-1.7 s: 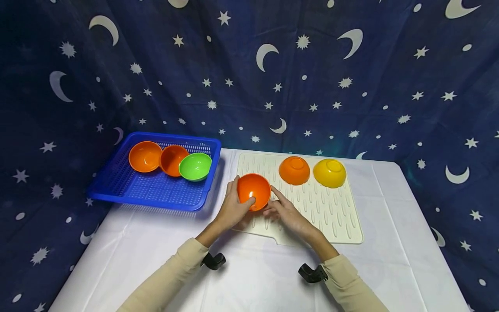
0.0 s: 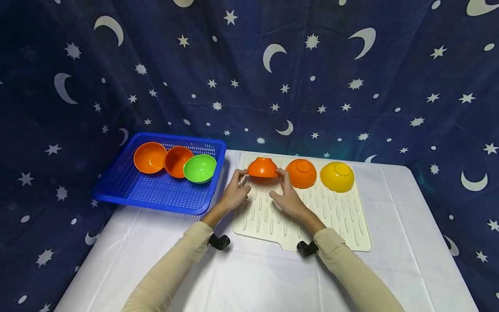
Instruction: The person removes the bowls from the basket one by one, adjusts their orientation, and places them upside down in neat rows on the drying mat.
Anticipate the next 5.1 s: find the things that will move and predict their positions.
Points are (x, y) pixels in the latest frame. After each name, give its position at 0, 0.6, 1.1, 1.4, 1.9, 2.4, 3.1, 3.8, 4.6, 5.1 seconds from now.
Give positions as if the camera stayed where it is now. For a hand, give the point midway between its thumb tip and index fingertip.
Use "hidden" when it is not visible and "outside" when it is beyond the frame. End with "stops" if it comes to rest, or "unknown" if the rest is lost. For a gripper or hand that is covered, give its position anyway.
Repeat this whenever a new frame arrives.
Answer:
left hand: (250, 179) (252, 188) (255, 187) (257, 184) (259, 184) (261, 196) (234, 195) (195, 170) (200, 168) (197, 166)
right hand: (274, 181) (273, 196) (272, 194) (272, 192) (272, 191) (277, 206) (322, 248) (364, 236) (365, 237) unknown

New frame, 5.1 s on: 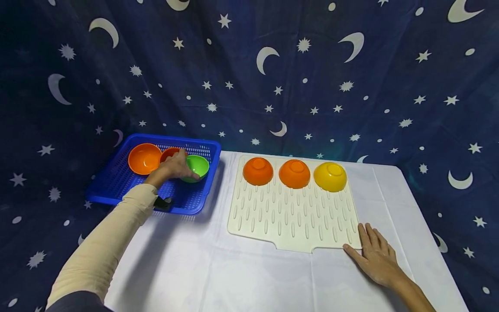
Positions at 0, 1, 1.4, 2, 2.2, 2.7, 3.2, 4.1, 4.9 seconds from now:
green plastic bowl: (195, 168) (185, 154) (188, 158) (198, 162) (205, 167) (221, 180) (231, 187) (245, 199) (252, 202)
left hand: (192, 167) (181, 152) (184, 156) (195, 160) (202, 165) (219, 178) (230, 185) (245, 200) (248, 198)

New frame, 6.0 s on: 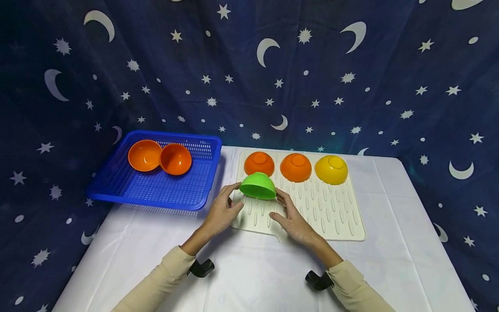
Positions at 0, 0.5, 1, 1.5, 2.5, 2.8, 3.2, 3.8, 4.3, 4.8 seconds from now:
green plastic bowl: (258, 186) (255, 194) (258, 197) stops
left hand: (243, 194) (242, 200) (247, 208) (248, 211) (231, 206) (221, 196) (210, 186) (199, 173) (189, 166) (179, 161)
right hand: (274, 201) (269, 213) (269, 211) (269, 213) (299, 223) (319, 222) (341, 221) (353, 224) stops

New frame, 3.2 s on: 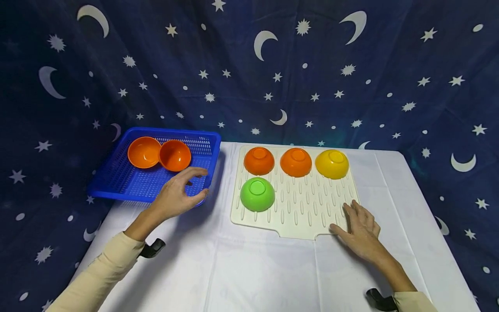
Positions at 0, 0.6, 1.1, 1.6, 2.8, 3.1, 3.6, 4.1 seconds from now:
orange plastic bowl: (175, 156) (175, 156) (178, 156) (178, 156) (186, 167) (187, 169) stops
left hand: (209, 183) (198, 169) (188, 162) (178, 158) (179, 169) (183, 169) (186, 176) (185, 171)
right hand: (341, 216) (354, 219) stops

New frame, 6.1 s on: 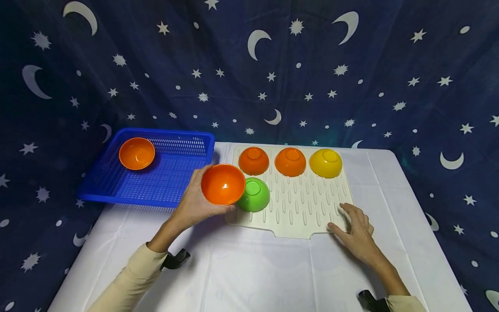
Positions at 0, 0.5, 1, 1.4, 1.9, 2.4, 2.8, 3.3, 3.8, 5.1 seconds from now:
orange plastic bowl: (223, 185) (246, 197) (262, 208) (270, 216) (277, 218) (286, 211) (293, 205) (296, 188) (297, 190) (295, 198)
left hand: (224, 186) (245, 199) (263, 211) (270, 218) (278, 221) (283, 214) (286, 210) (290, 200) (295, 205) (299, 227)
right hand: (337, 216) (306, 223) (291, 224) (290, 224) (292, 224) (301, 220) (309, 213) (310, 201) (312, 205) (308, 217)

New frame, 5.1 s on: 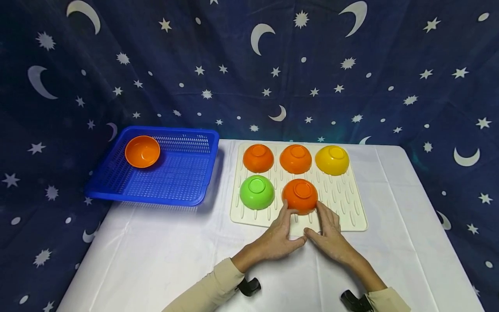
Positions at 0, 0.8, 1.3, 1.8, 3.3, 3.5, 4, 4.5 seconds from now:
orange plastic bowl: (143, 152) (143, 152) (143, 152) (143, 152) (147, 153) (148, 155) (153, 161) (158, 165)
left hand: (304, 226) (253, 189) (199, 155) (183, 141) (143, 151) (145, 153) (154, 162) (158, 164)
right hand: (314, 215) (314, 219) (314, 220) (319, 219) (353, 218) stops

